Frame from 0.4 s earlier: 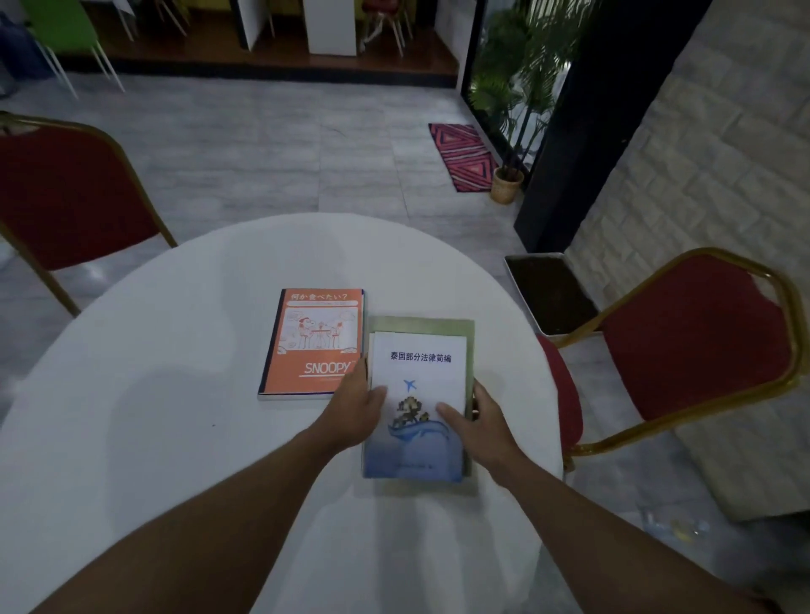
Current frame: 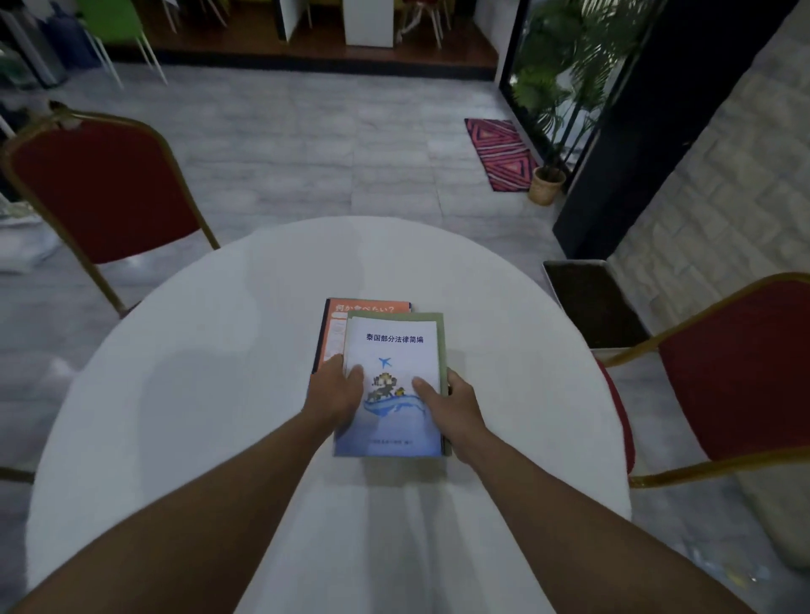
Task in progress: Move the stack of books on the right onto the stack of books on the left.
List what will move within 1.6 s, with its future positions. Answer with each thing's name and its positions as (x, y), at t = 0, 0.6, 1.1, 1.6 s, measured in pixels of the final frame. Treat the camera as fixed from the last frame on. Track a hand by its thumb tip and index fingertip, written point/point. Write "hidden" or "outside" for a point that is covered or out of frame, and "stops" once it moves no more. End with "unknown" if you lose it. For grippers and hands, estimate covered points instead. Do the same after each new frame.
stack of books with a blue-and-white book on a green one: (391, 385) (360, 352) stops
left hand: (354, 366)/(355, 369) (328, 341)/(325, 343) (325, 334)/(330, 324) (333, 335)/(324, 330)
right hand: (415, 381)/(419, 376) (383, 347)/(398, 352) (385, 341)/(403, 332) (386, 336)/(407, 333)

